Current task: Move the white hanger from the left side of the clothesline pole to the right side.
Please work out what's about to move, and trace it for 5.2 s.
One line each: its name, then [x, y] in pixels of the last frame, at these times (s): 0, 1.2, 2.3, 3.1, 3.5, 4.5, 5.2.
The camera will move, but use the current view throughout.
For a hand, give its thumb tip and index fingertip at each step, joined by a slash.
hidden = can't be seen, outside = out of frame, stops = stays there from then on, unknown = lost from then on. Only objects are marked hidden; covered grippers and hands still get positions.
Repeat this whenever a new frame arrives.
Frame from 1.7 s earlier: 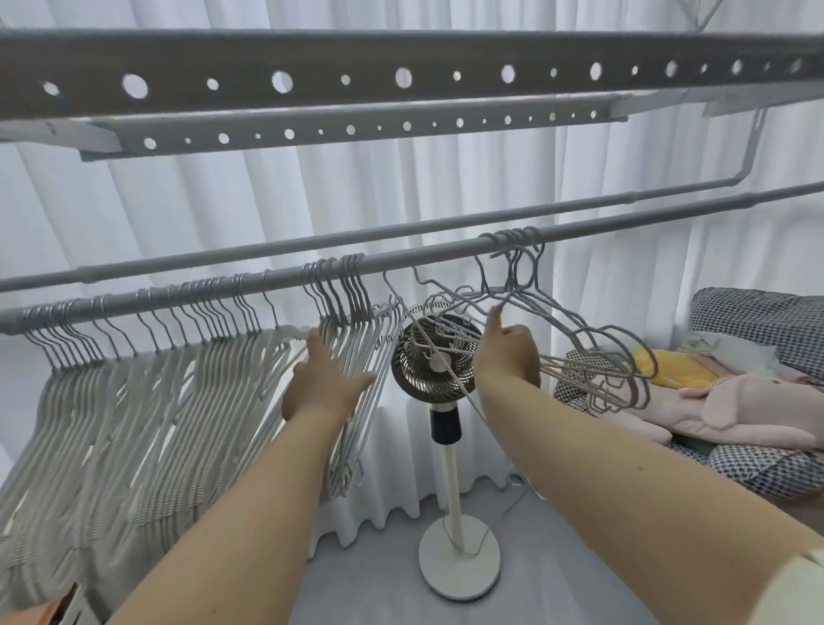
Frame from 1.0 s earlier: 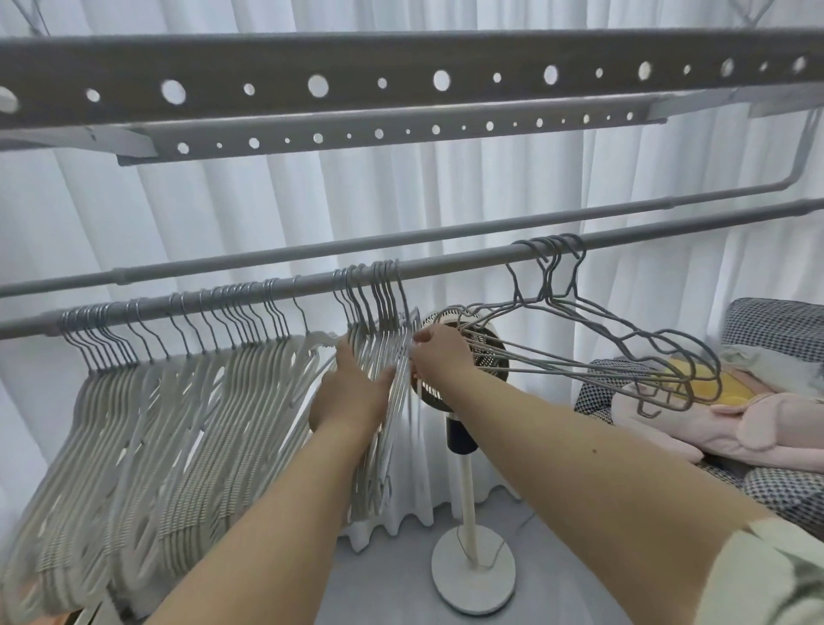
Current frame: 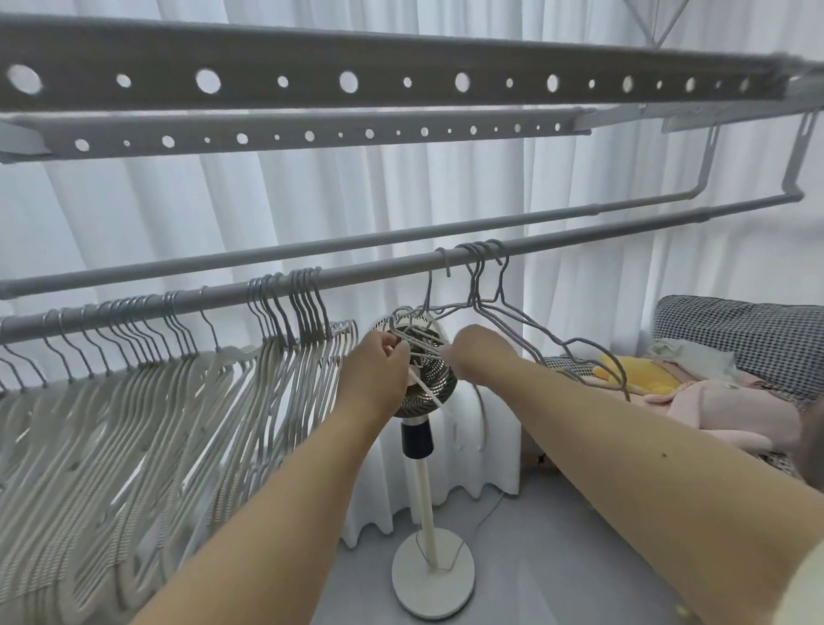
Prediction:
gray wire hanger: [435, 350] [433, 373] [460, 400] [372, 366] [346, 374] hidden hidden
gray wire hanger: hidden hidden hidden [504, 340] [491, 338] [376, 378] hidden
left hand: [402, 341]/[401, 342] [430, 337]/[436, 356] [316, 406]/[293, 345] [346, 392]/[310, 350] [346, 355]/[301, 343] [374, 340]/[344, 343] [474, 330]/[446, 334]
right hand: [452, 349]/[459, 364] [461, 327]/[470, 368] [529, 343]/[526, 352] [371, 321]/[371, 303] [386, 325]/[380, 312] [372, 350]/[381, 381] [543, 343]/[554, 330]

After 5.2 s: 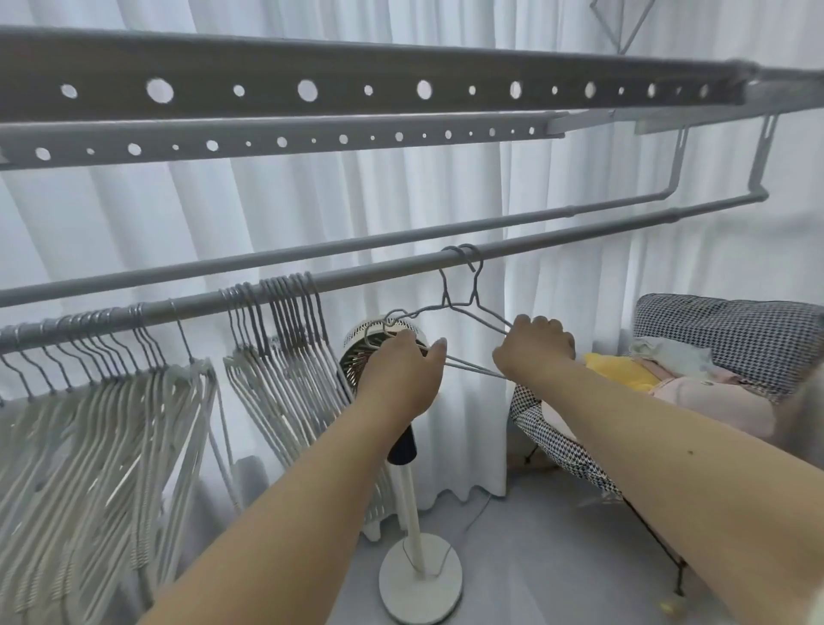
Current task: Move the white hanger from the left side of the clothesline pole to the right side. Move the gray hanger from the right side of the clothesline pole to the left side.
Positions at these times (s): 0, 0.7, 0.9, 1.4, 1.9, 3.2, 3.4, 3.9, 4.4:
gray wire hanger: [457, 341] [452, 351] [442, 344] [419, 381] [413, 379] [357, 381] [331, 380] [341, 388] [359, 378]
gray wire hanger: [483, 341] [504, 335] [500, 334] [482, 344] [482, 344] [482, 344] [482, 344] [482, 344] [494, 333]
left hand: [439, 337]/[414, 341] [479, 357]/[478, 369] [449, 342]/[459, 343] [421, 335]/[435, 366] [338, 322]/[342, 346] [326, 391]/[316, 359] [325, 388]/[319, 360] [368, 409]/[340, 384] [382, 410]/[372, 403]
right hand: [512, 348]/[524, 335] [462, 306]/[446, 354] [475, 302]/[456, 353] [452, 323]/[451, 357] [467, 339]/[456, 355] [340, 339]/[338, 319] [339, 348]/[328, 331] [379, 340]/[370, 335] [472, 336]/[484, 315]

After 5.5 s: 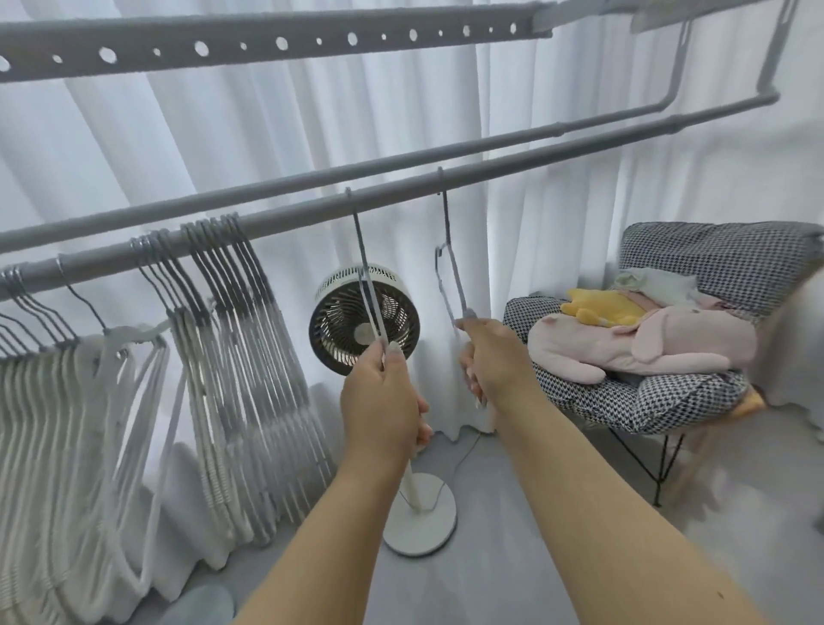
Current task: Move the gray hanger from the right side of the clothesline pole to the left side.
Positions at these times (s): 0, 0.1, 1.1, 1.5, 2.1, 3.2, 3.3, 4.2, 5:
gray wire hanger: [379, 329] [390, 328] [541, 262] [576, 245] [622, 225] [652, 214] [652, 214] [643, 231] [652, 217]
gray wire hanger: [460, 309] [460, 311] [625, 247] [646, 232] [684, 213] [682, 212] [681, 212] [661, 223] [660, 215]
left hand: [388, 345]/[401, 334] [397, 342]/[413, 333] [580, 268]/[559, 246] [616, 247]/[599, 228] [670, 224]/[654, 206] [718, 205]/[701, 188] [721, 206]/[703, 189] [727, 215]/[704, 212] [559, 273]/[505, 311]
right hand: [468, 313]/[452, 327] [480, 317]/[463, 327] [649, 245]/[635, 262] [677, 230]/[653, 238] [725, 211]/[710, 228] [748, 203]/[727, 200] [749, 203]/[728, 200] [765, 205]/[744, 224] [587, 258]/[579, 276]

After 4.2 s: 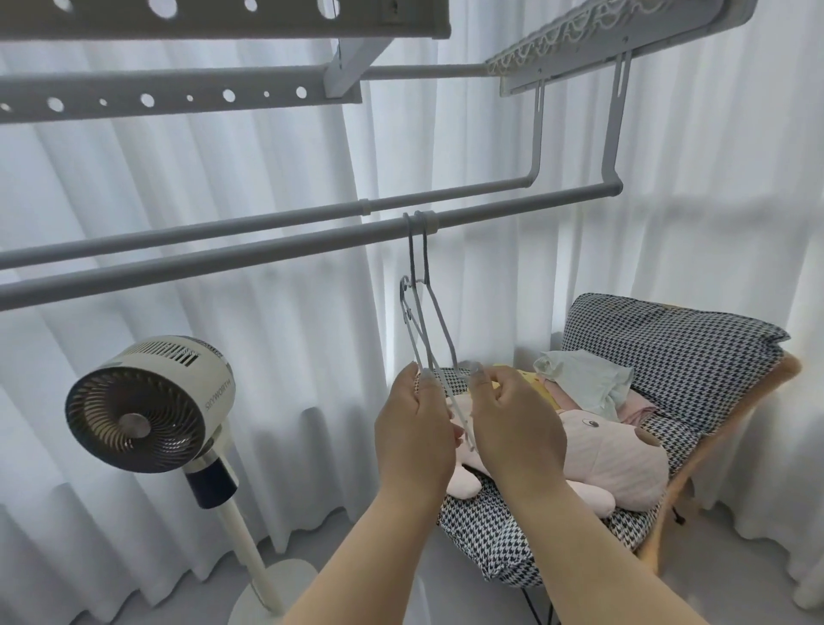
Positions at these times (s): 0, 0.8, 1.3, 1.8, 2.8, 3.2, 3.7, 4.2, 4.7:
gray wire hanger: hidden hidden hidden outside outside [73, 432] [261, 377] [364, 341] [399, 334]
gray wire hanger: hidden hidden outside outside outside [212, 403] [352, 367] [415, 345] [435, 337]
gray wire hanger: [425, 348] [440, 327] stops
gray wire hanger: [442, 341] [456, 327] stops
left hand: [423, 370]/[422, 353] outside outside outside outside [103, 450]/[126, 401] [276, 399]/[306, 356] [369, 377]/[404, 345] [402, 370]/[432, 343]
right hand: [478, 361]/[475, 377] outside outside outside outside [199, 414]/[221, 381] [354, 388]/[351, 354] [416, 371]/[406, 336] [437, 363]/[429, 327]

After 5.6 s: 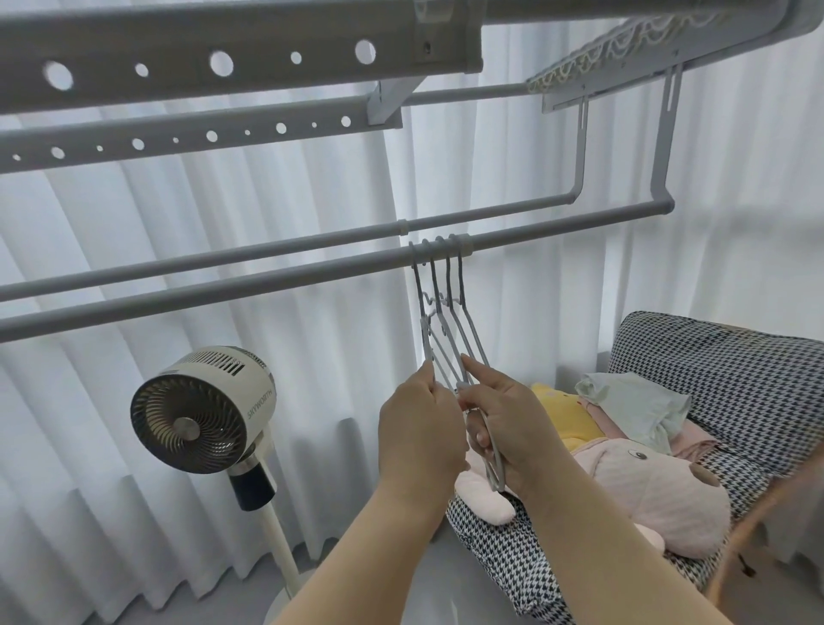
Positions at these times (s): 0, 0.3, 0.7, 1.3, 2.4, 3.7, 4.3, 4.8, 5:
gray wire hanger: hidden hidden hidden hidden outside [274, 421] [391, 386] [413, 382] [417, 382]
gray wire hanger: [430, 361] [427, 361] [419, 366] [444, 371] stops
gray wire hanger: hidden hidden hidden hidden outside [192, 425] [338, 387] [369, 382] [373, 379]
left hand: [433, 388]/[435, 355] [426, 385]/[430, 360] [412, 380]/[429, 415] outside outside [225, 448]/[232, 396] [361, 413]/[352, 372] [389, 399]/[376, 362] [390, 403]/[398, 367]
right hand: [458, 388]/[457, 354] [452, 384]/[454, 357] [448, 361]/[472, 360] outside/[14, 484] outside [285, 431]/[291, 395] [396, 405]/[395, 370] [418, 402]/[412, 366] [422, 401]/[417, 363]

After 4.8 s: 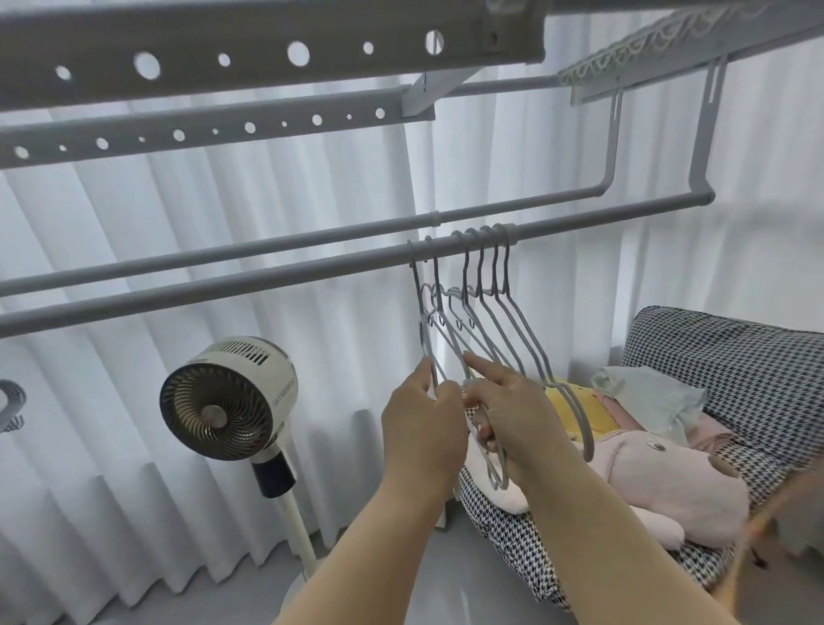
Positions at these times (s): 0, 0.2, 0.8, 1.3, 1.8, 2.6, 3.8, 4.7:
gray wire hanger: hidden hidden hidden hidden hidden hidden outside [35, 456]
left hand: [444, 382]/[425, 348] [445, 386]/[448, 353] [458, 376]/[438, 344] [455, 385]/[436, 351] [458, 379]/[438, 355] [233, 393]/[259, 428] outside outside
right hand: [467, 386]/[458, 352] [471, 386]/[463, 349] [478, 386]/[470, 349] [475, 382]/[468, 349] [475, 363]/[475, 360] [261, 357]/[272, 396] outside [36, 488]/[36, 476]

